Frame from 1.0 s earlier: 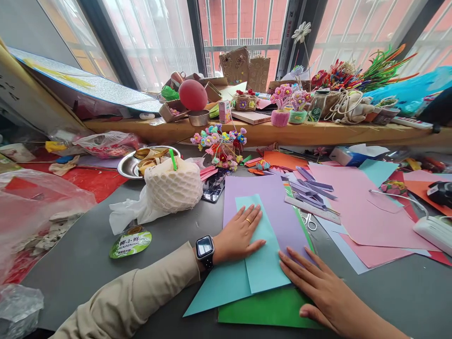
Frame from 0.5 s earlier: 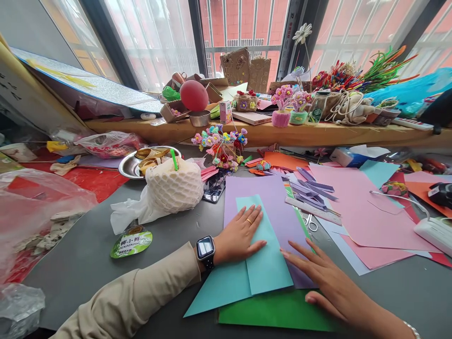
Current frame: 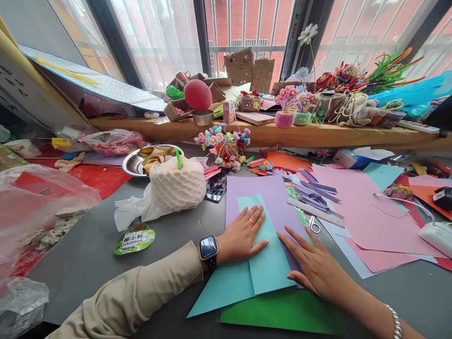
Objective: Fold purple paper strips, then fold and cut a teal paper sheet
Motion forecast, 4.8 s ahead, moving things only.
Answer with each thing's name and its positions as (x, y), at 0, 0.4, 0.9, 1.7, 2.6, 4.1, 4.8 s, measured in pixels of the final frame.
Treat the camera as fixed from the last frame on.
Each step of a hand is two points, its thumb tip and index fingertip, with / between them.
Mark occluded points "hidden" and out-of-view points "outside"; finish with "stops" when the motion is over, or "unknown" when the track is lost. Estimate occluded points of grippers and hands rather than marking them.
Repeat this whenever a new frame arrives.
right hand: (287, 279)/(279, 237) (280, 279)/(273, 235) (270, 251)/(266, 218) (262, 218)/(258, 197) (284, 266)/(270, 235) (270, 282)/(261, 234) (276, 261)/(266, 242)

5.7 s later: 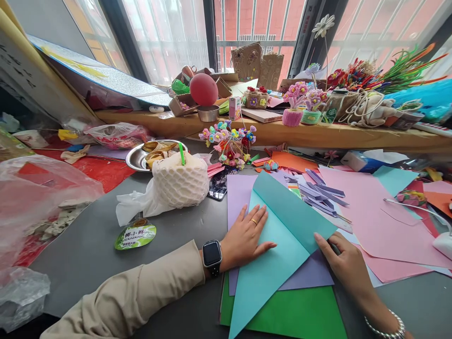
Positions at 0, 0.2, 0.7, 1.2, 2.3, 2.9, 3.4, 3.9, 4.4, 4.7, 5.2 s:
pink patterned ruler: (326, 218) (326, 218) (326, 218) (326, 218) (326, 218) (326, 218) (314, 210) (313, 190) (282, 199) (274, 195) (274, 210)
right hand: (316, 236)/(333, 256) (316, 236)/(333, 256) (316, 236)/(332, 255) (311, 243)/(335, 265) (313, 251)/(306, 237) (294, 233)/(277, 221) (309, 211)/(301, 206) (313, 190)/(308, 188) (296, 189)/(303, 181) (297, 192)/(303, 191) (287, 211)/(287, 210)

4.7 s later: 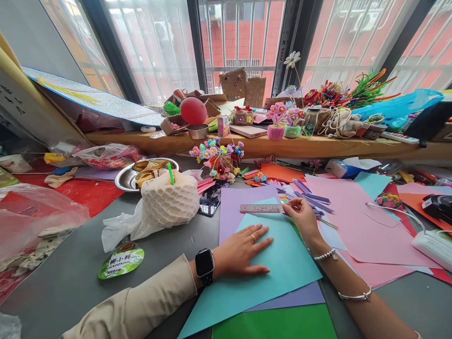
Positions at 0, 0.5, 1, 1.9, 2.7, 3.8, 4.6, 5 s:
pink patterned ruler: (263, 208) (262, 223) (261, 233) (264, 246) (259, 236) hidden (260, 235) (260, 235)
right hand: (284, 203)/(290, 202) (277, 223)/(277, 222) (275, 244)/(269, 228) (278, 261)/(267, 229) unknown

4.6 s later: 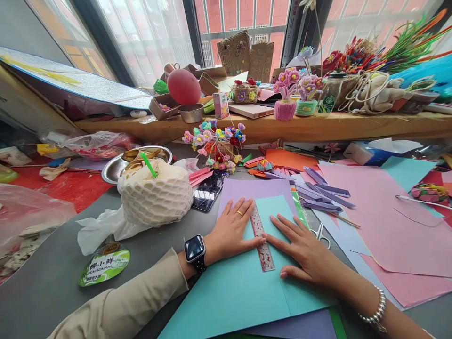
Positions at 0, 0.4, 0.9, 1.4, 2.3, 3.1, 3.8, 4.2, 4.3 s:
right hand: (281, 276)/(265, 235) (280, 268)/(266, 232) (284, 196)/(285, 187) (275, 198)/(278, 196) (276, 196)/(280, 198) (274, 198)/(279, 203) (267, 205)/(267, 211) (268, 202)/(270, 206) (266, 204)/(268, 210)

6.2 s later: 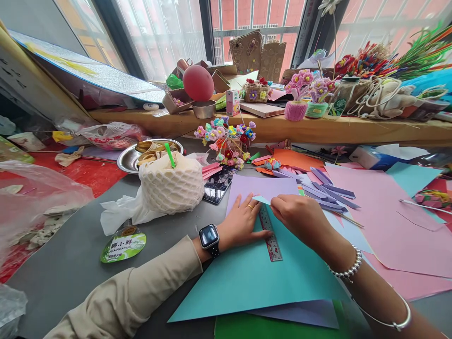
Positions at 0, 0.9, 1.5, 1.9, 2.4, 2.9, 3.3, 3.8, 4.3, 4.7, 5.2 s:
teal paper sheet: (266, 266) (266, 266) (266, 266) (264, 268) (261, 269) (269, 262) (269, 259) (278, 251) stops
pink patterned ruler: (269, 231) (269, 231) (268, 231) (268, 231) (268, 231) (269, 230) (272, 242) (276, 260) stops
right hand: (277, 205)/(280, 214) (282, 205)/(283, 213) (292, 212)/(295, 218) (288, 220)/(288, 228) (293, 234)/(291, 248) (302, 229)/(305, 236) (303, 225)/(301, 227) (301, 224)/(306, 231) (302, 225)/(300, 227) (302, 225)/(297, 225) (306, 230)/(304, 227)

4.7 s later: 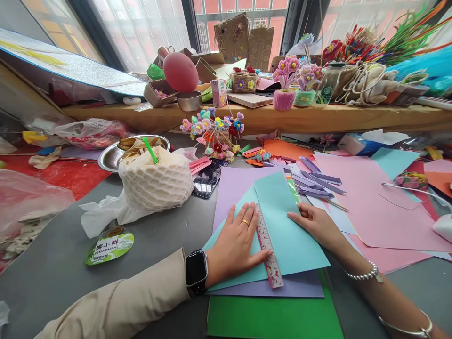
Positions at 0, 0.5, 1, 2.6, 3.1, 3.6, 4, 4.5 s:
teal paper sheet: (267, 239) (267, 240) (267, 239) (238, 242) (244, 230) (241, 250) (233, 259) (233, 259)
pink patterned ruler: (268, 248) (268, 248) hidden (263, 229) (267, 246) (265, 244) (255, 228) (257, 242)
small rectangular teal paper piece: hidden hidden hidden (250, 239) (301, 227) (350, 215) (293, 200) (269, 213)
right hand: (290, 214)/(286, 214) (293, 218)/(292, 215) (293, 222)/(306, 231) (306, 291)/(299, 290) unknown

